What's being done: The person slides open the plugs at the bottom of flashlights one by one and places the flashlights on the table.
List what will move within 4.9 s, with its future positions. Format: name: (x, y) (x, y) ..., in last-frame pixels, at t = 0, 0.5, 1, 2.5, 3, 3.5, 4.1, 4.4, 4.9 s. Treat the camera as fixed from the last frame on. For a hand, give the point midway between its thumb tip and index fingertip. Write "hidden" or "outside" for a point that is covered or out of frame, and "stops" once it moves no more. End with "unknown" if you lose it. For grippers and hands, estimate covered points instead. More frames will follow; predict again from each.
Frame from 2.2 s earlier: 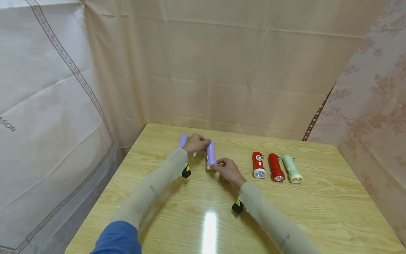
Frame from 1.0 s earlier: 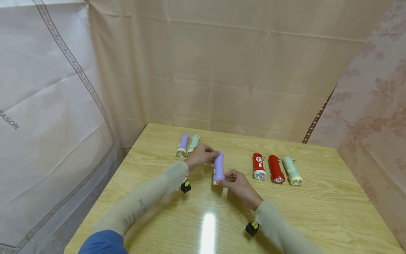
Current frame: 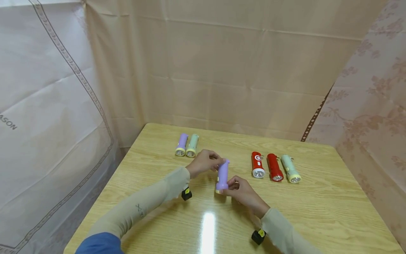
purple flashlight: (223, 176) (223, 177) (223, 178) (222, 184) stops
left hand: (225, 161) (225, 162) (225, 166) (223, 178) (223, 174) stops

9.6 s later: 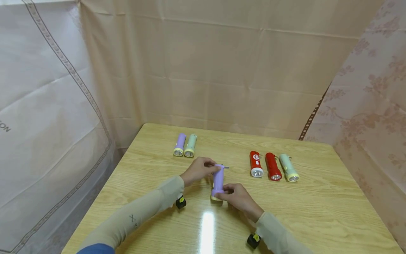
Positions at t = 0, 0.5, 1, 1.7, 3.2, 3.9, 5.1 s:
purple flashlight: (218, 183) (218, 183) (218, 184) (226, 186) (250, 193) (264, 195) (283, 198)
left hand: (220, 167) (219, 169) (220, 169) (228, 172) (252, 178) (266, 180) (283, 183)
right hand: (217, 193) (217, 193) (217, 194) (225, 196) (249, 202) (264, 205) (286, 207)

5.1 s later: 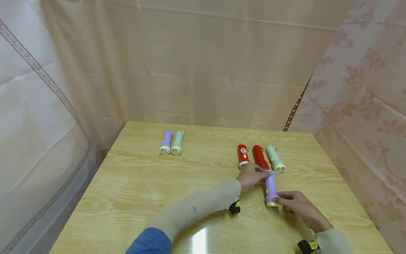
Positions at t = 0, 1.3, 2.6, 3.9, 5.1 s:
purple flashlight: (271, 188) (284, 190) (286, 190) stops
left hand: (270, 174) (281, 176) (282, 179) (281, 182) (277, 184)
right hand: (273, 197) (287, 198) (290, 198) (293, 194) (298, 186)

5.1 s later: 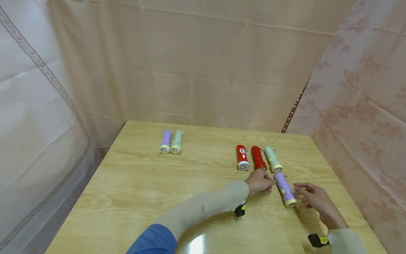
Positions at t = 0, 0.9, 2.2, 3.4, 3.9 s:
left hand: (275, 184) (260, 181) (225, 176) (189, 143) (181, 134)
right hand: (295, 186) (267, 181) (234, 184) (212, 174) (201, 171)

